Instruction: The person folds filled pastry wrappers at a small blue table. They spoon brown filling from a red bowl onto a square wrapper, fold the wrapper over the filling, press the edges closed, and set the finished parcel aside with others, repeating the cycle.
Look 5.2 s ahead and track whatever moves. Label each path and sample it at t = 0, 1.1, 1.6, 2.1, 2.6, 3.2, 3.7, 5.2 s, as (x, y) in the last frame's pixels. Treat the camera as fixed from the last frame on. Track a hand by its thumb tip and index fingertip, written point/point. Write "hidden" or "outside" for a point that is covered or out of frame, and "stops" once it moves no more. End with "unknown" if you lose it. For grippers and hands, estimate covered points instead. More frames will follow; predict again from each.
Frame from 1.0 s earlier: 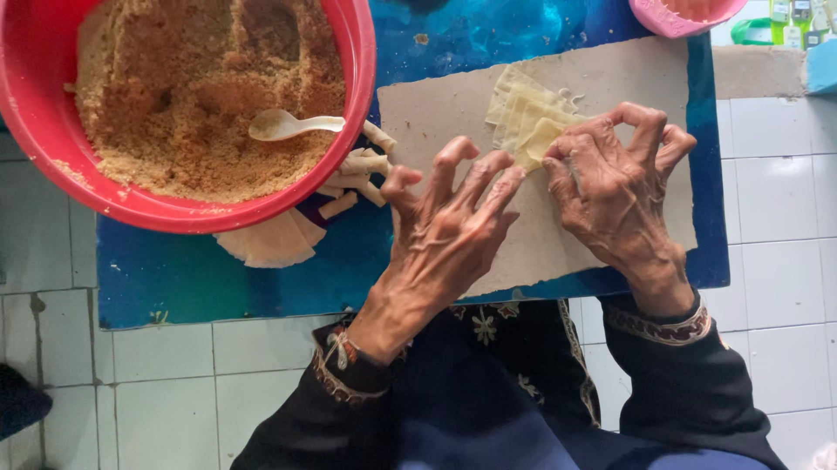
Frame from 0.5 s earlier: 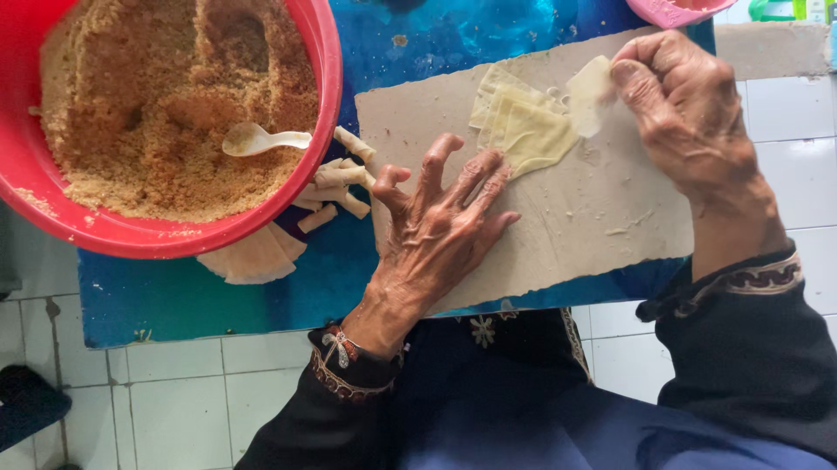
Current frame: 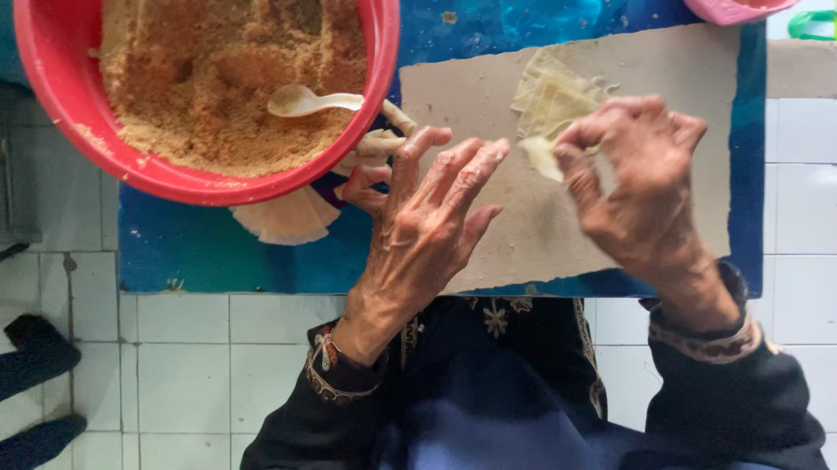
white plastic spoon: (307, 101) (305, 89) (270, 84) (279, 76) (526, 184) (537, 213) (541, 217) (308, 111)
pale yellow pastry wrapper: (541, 157) (498, 213) (500, 216) stops
left hand: (492, 213)/(501, 157) (490, 247)/(475, 222) (491, 257)/(475, 220) (485, 261)/(475, 217) (481, 258)/(470, 234) (475, 248)/(463, 237) stops
right hand: (554, 154)/(567, 146) (351, 78)/(364, 66) (293, 42)/(307, 51) (314, 36)/(321, 51) (588, 175)/(571, 163) (592, 221)/(576, 208) (606, 232)/(582, 214) (532, 167)/(532, 147)

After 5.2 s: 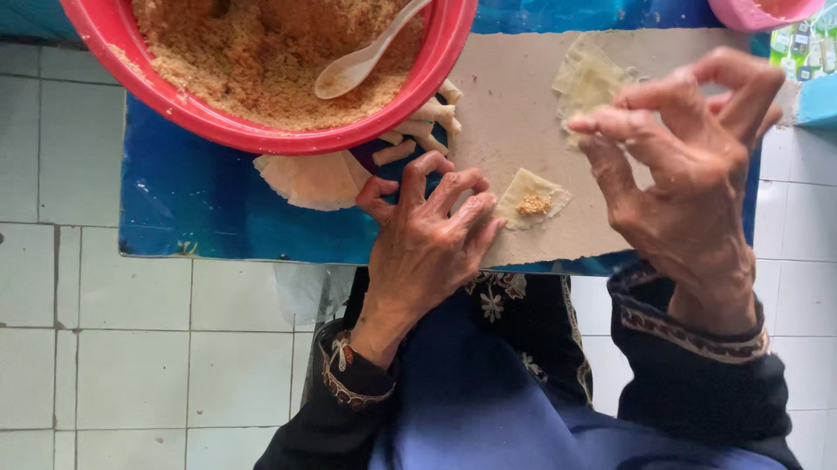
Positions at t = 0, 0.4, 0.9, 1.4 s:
left hand: (497, 222)/(488, 208) (491, 224)/(490, 218) (496, 219)/(500, 209) (507, 220)/(514, 201)
right hand: (575, 144)/(579, 124) (555, 206)/(569, 196) (549, 218)/(547, 202) (535, 212)/(539, 199)

